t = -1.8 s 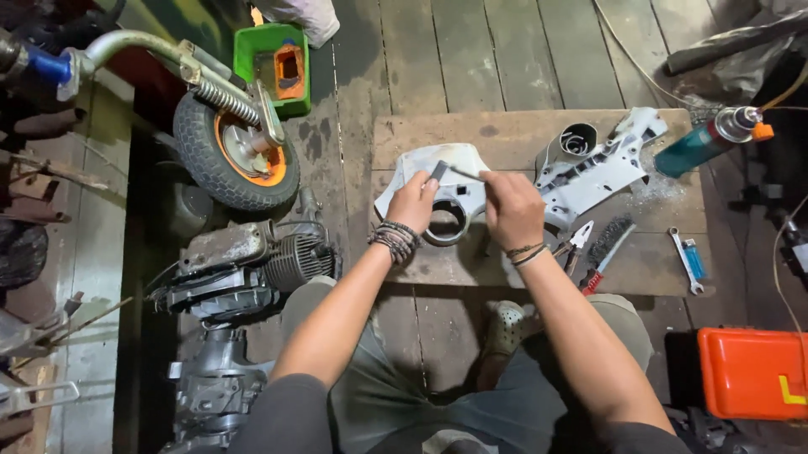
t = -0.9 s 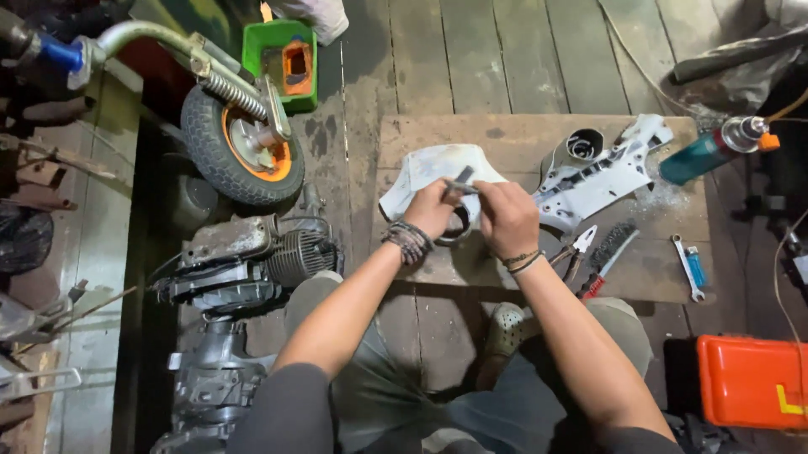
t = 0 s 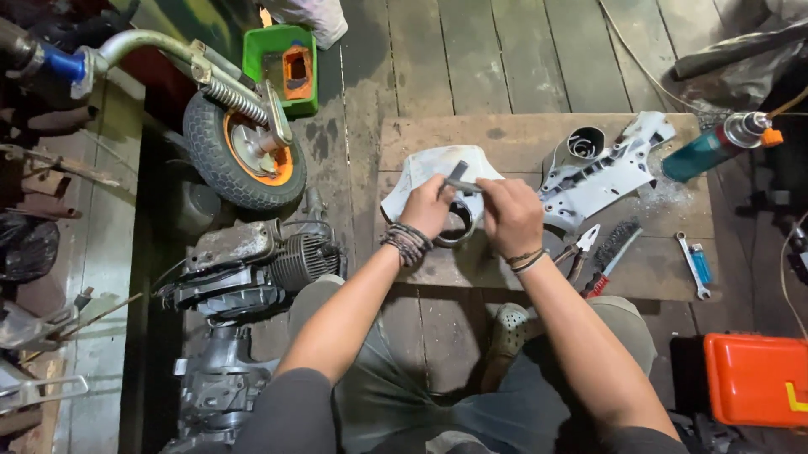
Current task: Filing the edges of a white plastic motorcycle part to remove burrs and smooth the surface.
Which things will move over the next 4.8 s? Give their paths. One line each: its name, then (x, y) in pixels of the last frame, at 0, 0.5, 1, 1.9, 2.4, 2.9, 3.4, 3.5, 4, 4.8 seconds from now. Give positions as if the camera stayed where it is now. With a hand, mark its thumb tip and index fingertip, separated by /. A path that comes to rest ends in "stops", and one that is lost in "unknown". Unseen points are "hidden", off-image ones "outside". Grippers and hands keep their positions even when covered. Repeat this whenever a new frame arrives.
flat metal file: (454, 175) (458, 177) (452, 178) (452, 179) (455, 176) (455, 181) (437, 170) (431, 167) (438, 173) (437, 170)
small dark flat plastic piece: (468, 187) (454, 190) (451, 188) (464, 188) (448, 190) (454, 191) (468, 178) (481, 176) (481, 174) (473, 176)
left hand: (452, 191)/(454, 187) (453, 190)/(458, 190) (452, 189)/(452, 180) (446, 193)/(450, 198) (450, 188)/(455, 195) (450, 195)/(455, 200) (434, 182)/(439, 189) (430, 181)/(434, 187) (437, 185)/(441, 192) (432, 189)/(434, 180)
right hand: (487, 192)/(478, 181) (477, 195)/(467, 182) (473, 193)/(461, 181) (481, 192)/(471, 181) (469, 190)/(461, 180) (474, 192)/(464, 183) (487, 186)/(477, 175) (500, 184)/(492, 172) (500, 180)/(493, 172) (493, 184)/(485, 175)

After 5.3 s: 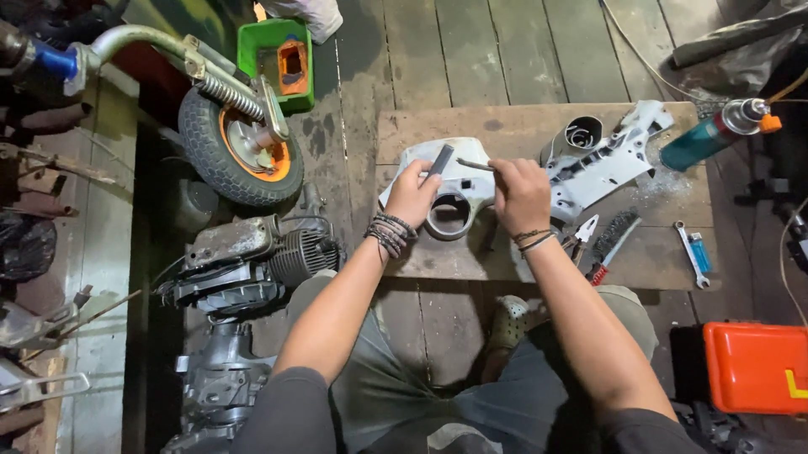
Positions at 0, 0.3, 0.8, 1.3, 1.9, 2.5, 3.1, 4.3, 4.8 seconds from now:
flat metal file: (438, 163) (457, 173) (458, 170) (444, 168) (444, 164) (460, 169) (460, 166) (450, 168) (471, 189)
small dark flat plastic piece: (480, 165) (450, 188) (452, 185) (475, 170) (488, 170) (459, 184) (451, 186) (487, 170) (483, 165)
left hand: (438, 179)/(437, 172) (450, 184)/(450, 178) (452, 190)/(455, 178) (440, 195)/(445, 181) (436, 180)/(442, 180) (449, 186)/(456, 195) (449, 190)/(455, 193) (450, 185)/(447, 195) (459, 199)/(458, 206)
right hand: (499, 174)/(490, 164) (473, 190)/(460, 182) (475, 186)/(465, 178) (492, 175)/(484, 168) (507, 179)/(499, 171) (480, 185)/(470, 177) (474, 187)/(462, 178) (497, 177)/(491, 171) (491, 182)/(488, 180)

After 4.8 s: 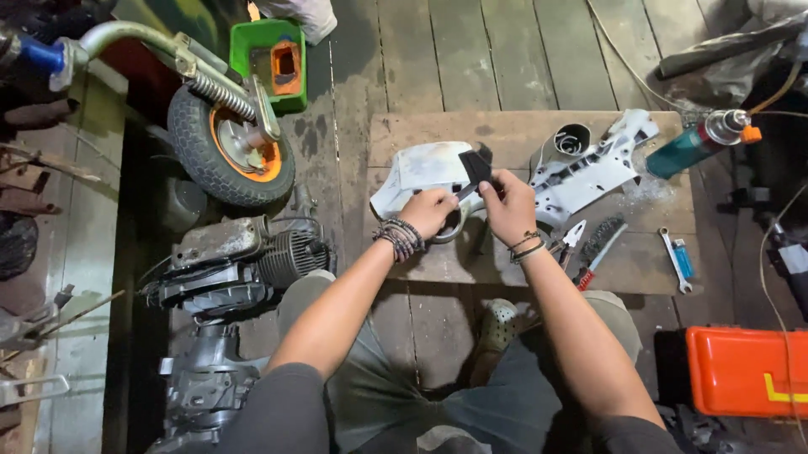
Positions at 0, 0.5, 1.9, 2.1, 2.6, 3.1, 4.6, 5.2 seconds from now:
flat metal file: (465, 192) (441, 158) (441, 156) (464, 170) (470, 175) (461, 171) (468, 170) (456, 165)
small dark flat plastic piece: (477, 168) (478, 170) (474, 175) (458, 179) (453, 182) (473, 173) (464, 181) (483, 175)
left hand: (453, 201)/(452, 208) (431, 178)/(430, 185) (431, 175)/(428, 185) (453, 189)/(447, 197) (455, 198)/(451, 200) (452, 188)/(447, 194) (454, 190)/(451, 191) (443, 180)/(441, 193)

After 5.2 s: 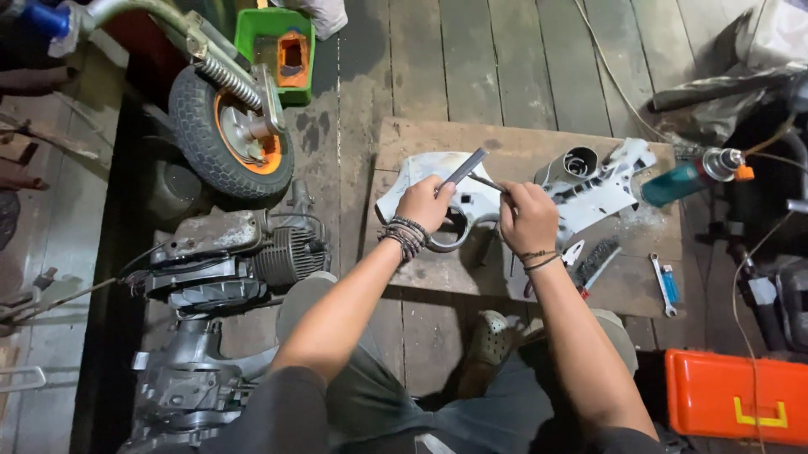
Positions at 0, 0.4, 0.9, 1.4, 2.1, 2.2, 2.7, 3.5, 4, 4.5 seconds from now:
flat metal file: (462, 170) (460, 160) (456, 163) (461, 168) (461, 166) (448, 159) (451, 162) (455, 163) stops
small dark flat plastic piece: (489, 183) (484, 181) (485, 180) (487, 182) (466, 186) (476, 182) (476, 183) (474, 185) (476, 183) (469, 185)
left hand: (448, 184)/(445, 197) (443, 177)/(443, 189) (443, 182)/(442, 192) (451, 187)/(447, 193) (443, 194)/(441, 186) (435, 184)/(432, 182) (440, 184)/(434, 182) (441, 186)/(438, 183) stops
right hand: (505, 195)/(501, 188) (503, 194)/(499, 182) (504, 191)/(499, 182) (502, 194)/(499, 185) (482, 198)/(479, 187) (494, 198)/(494, 188) (494, 195)/(491, 186) (489, 199)/(488, 190) (490, 197)/(489, 187) (484, 200)/(483, 188)

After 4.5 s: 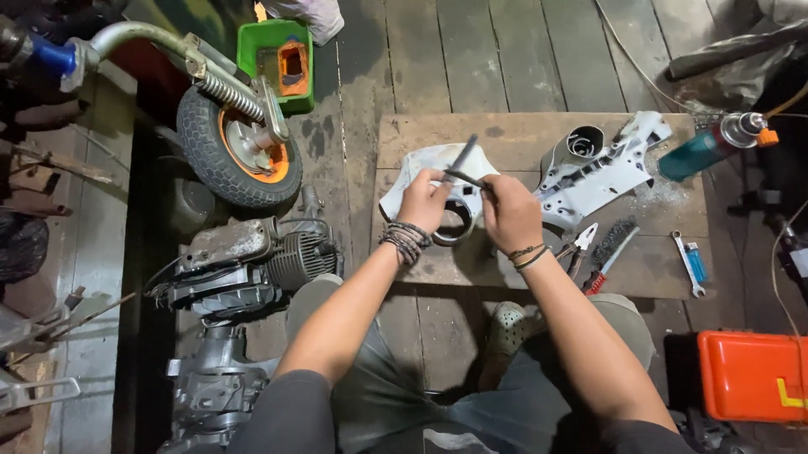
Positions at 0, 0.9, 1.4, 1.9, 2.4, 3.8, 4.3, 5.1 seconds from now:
left hand: (446, 187)/(444, 181) (442, 184)/(440, 179) (451, 189)/(452, 185) (451, 188)/(451, 182) (449, 188)/(452, 180) (443, 179)/(443, 182) (444, 180)/(442, 185) (437, 177)/(429, 194)

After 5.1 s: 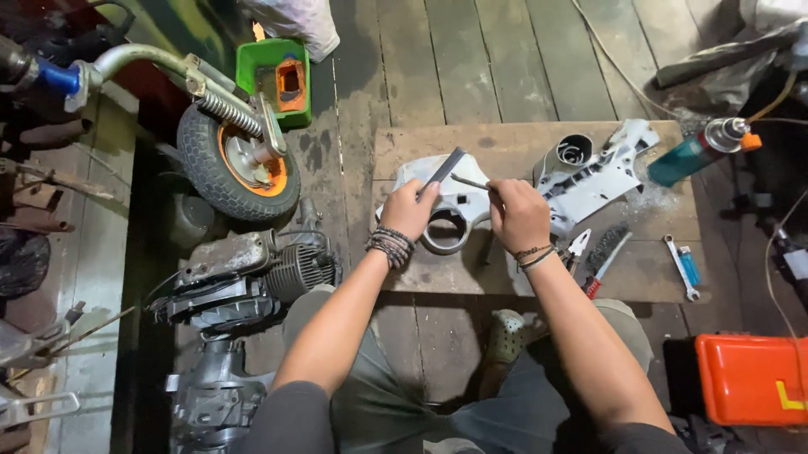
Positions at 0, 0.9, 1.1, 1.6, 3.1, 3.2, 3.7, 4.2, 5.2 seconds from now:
flat metal file: (443, 170) (449, 176) (458, 179) (454, 179) (450, 186) (456, 187) (450, 181) (458, 185) (453, 187)
small dark flat plastic piece: (473, 184) (473, 186) (458, 191) (467, 191) (471, 187) (454, 192) (464, 186) (456, 193) (455, 194)
left hand: (434, 186)/(427, 203) (442, 190)/(433, 207) (446, 194)/(443, 209) (447, 190)/(431, 211) (450, 191)/(424, 217) (454, 196)/(434, 216) (448, 187)/(425, 212) (453, 196)/(446, 213) (449, 197)/(444, 210)
right hand: (494, 195)/(489, 186) (492, 198)/(487, 187) (478, 200)/(470, 188) (486, 198)/(479, 189) (491, 195)/(482, 186) (475, 202)/(469, 191) (482, 195)/(475, 185) (476, 200)/(471, 192) (476, 199)/(470, 192)

